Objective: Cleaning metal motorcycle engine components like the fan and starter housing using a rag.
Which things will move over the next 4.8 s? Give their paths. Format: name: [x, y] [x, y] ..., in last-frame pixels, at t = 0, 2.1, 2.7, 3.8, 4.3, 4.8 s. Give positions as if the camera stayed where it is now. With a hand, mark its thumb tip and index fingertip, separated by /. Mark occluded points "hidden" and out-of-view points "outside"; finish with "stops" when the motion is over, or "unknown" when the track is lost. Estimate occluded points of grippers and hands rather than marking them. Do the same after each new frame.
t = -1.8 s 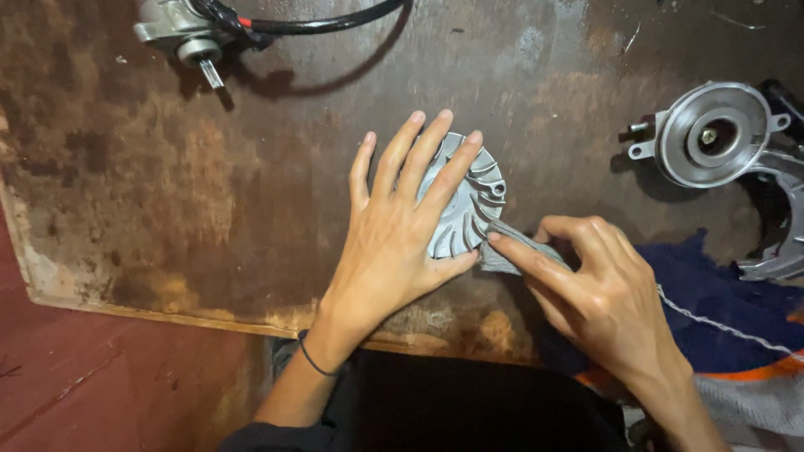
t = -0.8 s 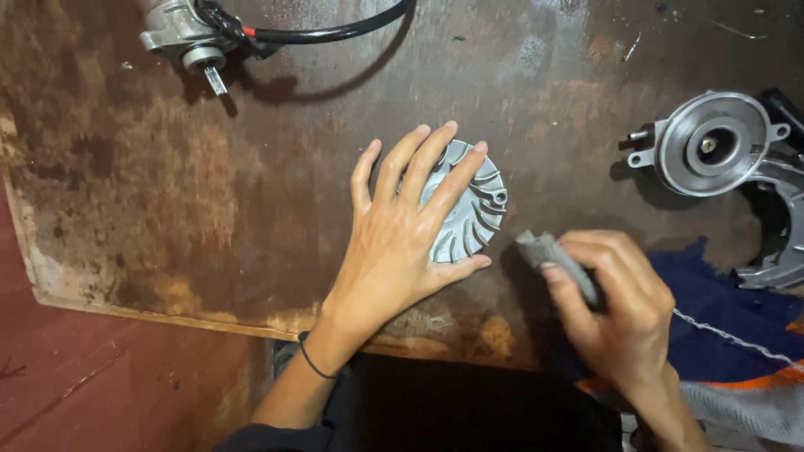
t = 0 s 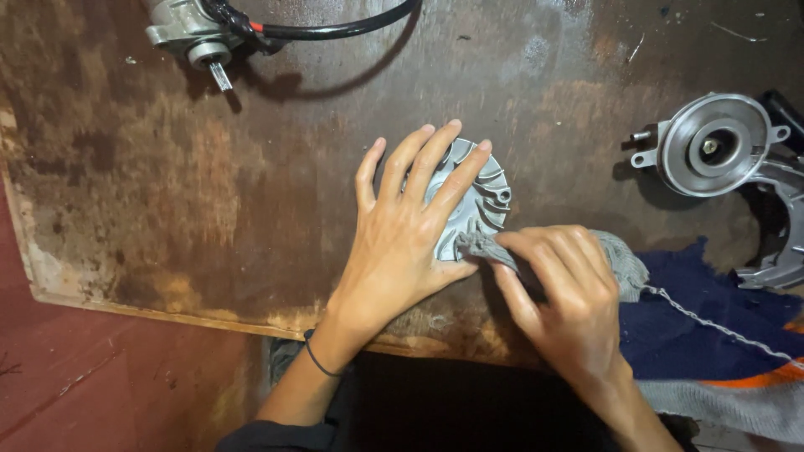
silver finned metal fan disc: [454, 201] [454, 201] [454, 201] [454, 201] [428, 177] [447, 168]
gray, orange and navy rag: [688, 326] outside [649, 336] [596, 291] [643, 298] [639, 287]
left hand: [486, 264]/[485, 148] [387, 314]/[372, 299] [340, 222]/[323, 195] [422, 289]/[428, 118] [428, 253]/[470, 112] [466, 236]/[483, 92]
right hand: [501, 261]/[510, 241] outside [656, 326]/[738, 254] [517, 287]/[510, 247] [749, 295]/[746, 320] unknown

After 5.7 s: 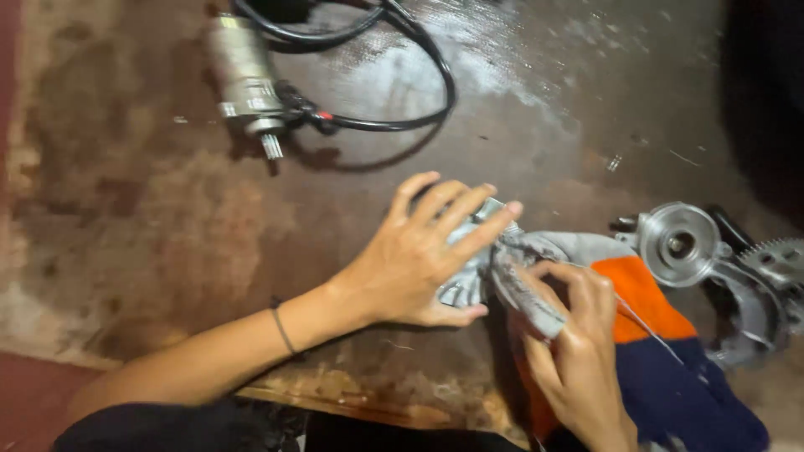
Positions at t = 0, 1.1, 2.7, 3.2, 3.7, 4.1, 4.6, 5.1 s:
gray, orange and navy rag: [622, 326] [620, 321] hidden [626, 356] [655, 358] [625, 353] [741, 416] [686, 392]
left hand: [480, 314]/[512, 204] [470, 314]/[511, 210] [463, 313]/[507, 212] [471, 323]/[512, 213] [468, 314]/[511, 212] [467, 310]/[511, 208] stops
right hand: [516, 320]/[511, 266] [562, 331]/[554, 298] unknown

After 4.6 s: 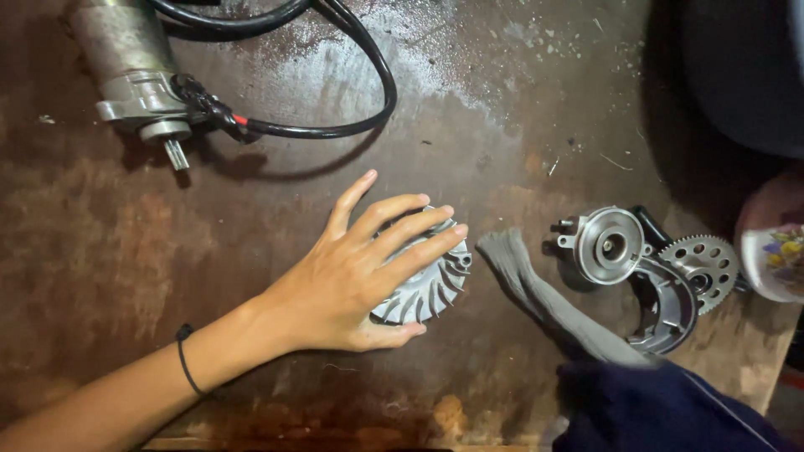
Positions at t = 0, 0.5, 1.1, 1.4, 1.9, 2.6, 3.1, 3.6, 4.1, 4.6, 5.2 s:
silver finned metal fan disc: [416, 269] [416, 269] [418, 277] [411, 269] [410, 267] [407, 266] [406, 257] [411, 259] [418, 262] [417, 266] [403, 301]
gray, orange and navy rag: [647, 395] [609, 386] [547, 370] [549, 380] [543, 372] [524, 374] [528, 384] [529, 383] [512, 386] [503, 367] [499, 346]
left hand: [416, 333]/[460, 231] [419, 335]/[463, 235] [424, 333]/[461, 233] [423, 324]/[453, 233] [416, 326]/[454, 236] [414, 324]/[444, 230] [382, 334]/[415, 193] [385, 333]/[419, 211] [386, 331]/[414, 192] [378, 321]/[420, 213] [364, 346]/[421, 248]

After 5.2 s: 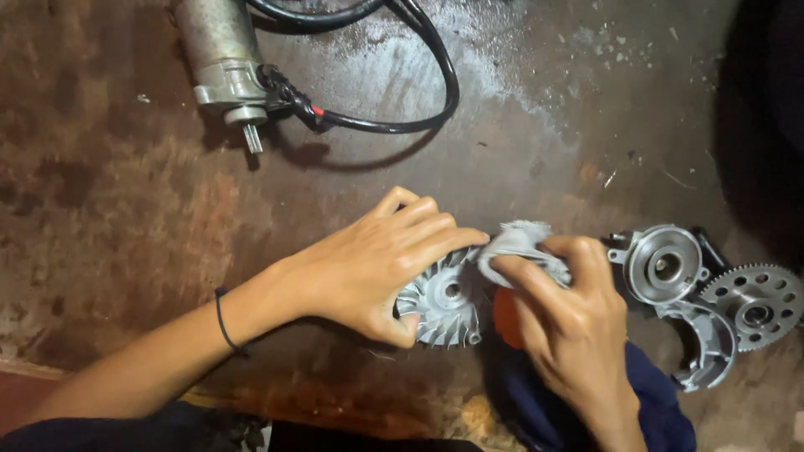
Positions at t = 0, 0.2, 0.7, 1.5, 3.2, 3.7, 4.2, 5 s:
silver finned metal fan disc: [452, 291] [456, 292] [460, 295] outside [792, 311] stops
gray, orange and navy rag: [553, 345] [557, 346] [589, 371] [660, 448] hidden hidden hidden [632, 412]
round metal flywheel cup: hidden hidden hidden hidden outside outside [400, 202] [540, 342]
left hand: [412, 328]/[482, 236] [415, 328]/[483, 235] [416, 324]/[488, 247] [787, 344]/outside outside outside unknown
right hand: [518, 292]/[500, 261] [518, 293]/[495, 264] [573, 294]/[569, 255] [593, 398]/[607, 372] unknown

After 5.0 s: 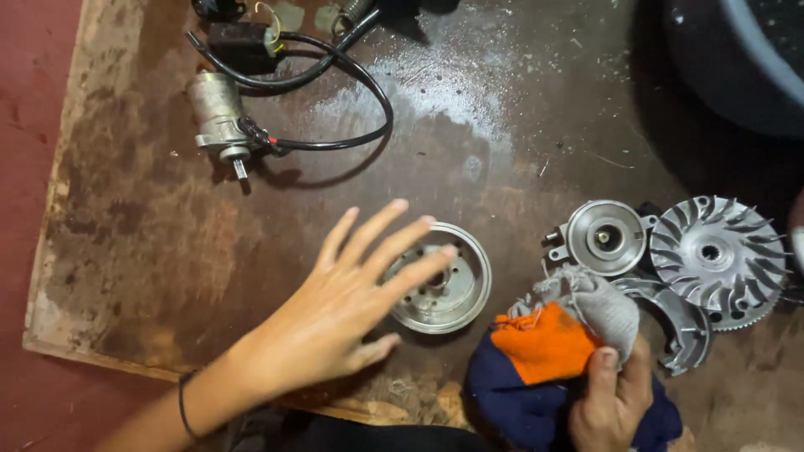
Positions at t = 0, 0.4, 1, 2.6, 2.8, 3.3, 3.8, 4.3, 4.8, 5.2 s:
gray, orange and navy rag: [559, 358] [522, 319] [535, 341] [612, 382] [598, 396] [463, 290] [461, 265] [448, 269] [501, 286] [517, 293]
round metal flywheel cup: [436, 277] [440, 261] [439, 259] [438, 258] [438, 258] hidden hidden hidden hidden hidden
left hand: [394, 344]/[450, 259] [470, 324]/[421, 202] [461, 303]/[423, 199] [531, 385]/[556, 333] [545, 407]/[540, 344] [378, 285]/[326, 214] [438, 273]/[399, 207] [360, 226]/[420, 195] [477, 309]/[501, 240] [502, 305]/[498, 279]
right hand: [607, 345]/[604, 307] [541, 262]/[541, 221] [505, 267]/[504, 257] [755, 428]/[749, 379] [692, 449]/[695, 399] [544, 253]/[575, 182] [447, 277]/[496, 213] [411, 304]/[478, 211] [486, 341]/[543, 248] [544, 352]/[562, 258]

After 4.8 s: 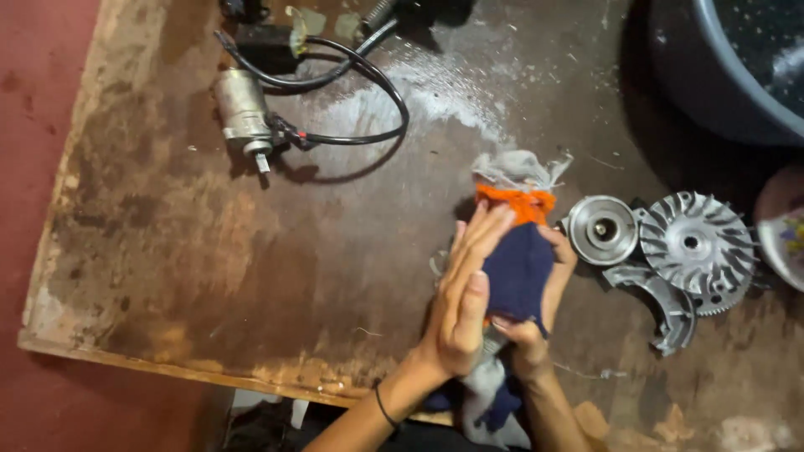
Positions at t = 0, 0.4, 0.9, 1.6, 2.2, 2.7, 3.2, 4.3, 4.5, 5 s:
gray, orange and navy rag: [513, 266] [527, 273] [572, 270] [639, 328] [563, 304] [489, 301] [493, 319] [479, 316] stops
round metal flywheel cup: hidden hidden [527, 279] [552, 260] [574, 244] [527, 276] [477, 309] [490, 298] [492, 314] [486, 301]
left hand: [493, 286]/[512, 223] [513, 285]/[506, 262] [539, 391]/[559, 358] [525, 371]/[525, 310] [506, 352]/[521, 325] [525, 345]/[525, 299] [453, 287]/[438, 272] [447, 361]/[448, 322] [471, 329]/[480, 276] [455, 329]/[457, 286]
right hand: [497, 321]/[544, 235] [553, 327]/[562, 244] [597, 311]/[588, 276] [678, 406]/[656, 356] [613, 345]/[607, 315] [545, 329]/[522, 309] [522, 331]/[532, 290] [548, 301]/[537, 270] [540, 302]/[531, 268] [537, 301]/[531, 276]

